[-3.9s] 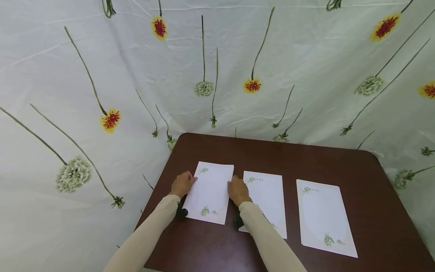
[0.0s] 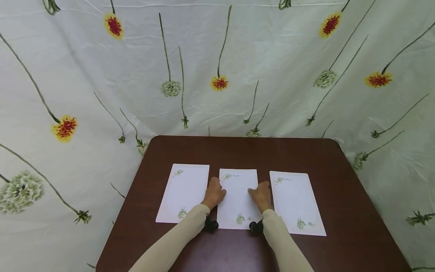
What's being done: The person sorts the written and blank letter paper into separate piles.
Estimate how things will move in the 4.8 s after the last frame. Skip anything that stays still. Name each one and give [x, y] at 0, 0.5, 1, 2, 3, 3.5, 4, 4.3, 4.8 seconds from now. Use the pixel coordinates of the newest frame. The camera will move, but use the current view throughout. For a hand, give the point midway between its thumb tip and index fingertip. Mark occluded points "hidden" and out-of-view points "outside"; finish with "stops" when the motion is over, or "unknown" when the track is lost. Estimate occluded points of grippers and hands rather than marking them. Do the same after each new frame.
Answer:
floral letter paper with writing: [239, 198] [239, 198] [238, 197] [241, 195] [294, 197] [298, 199] stops
left hand: [213, 185] [213, 185] [213, 184] [215, 181] [260, 187] [265, 191] stops
right hand: [248, 187] [247, 187] [247, 187] [251, 186] [301, 184] [305, 186] [304, 185] [304, 186] [301, 189]

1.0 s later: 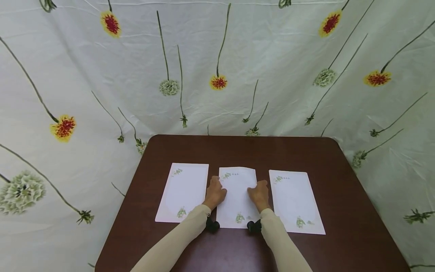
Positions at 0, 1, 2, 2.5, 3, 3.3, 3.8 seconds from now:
floral letter paper with writing: [238, 196] [241, 194] [292, 196] [296, 198] [296, 198] stops
left hand: [213, 183] [214, 180] [259, 186] [264, 190] stops
right hand: [246, 186] [251, 185] [301, 183] [304, 185] [303, 184] [303, 184] [300, 188]

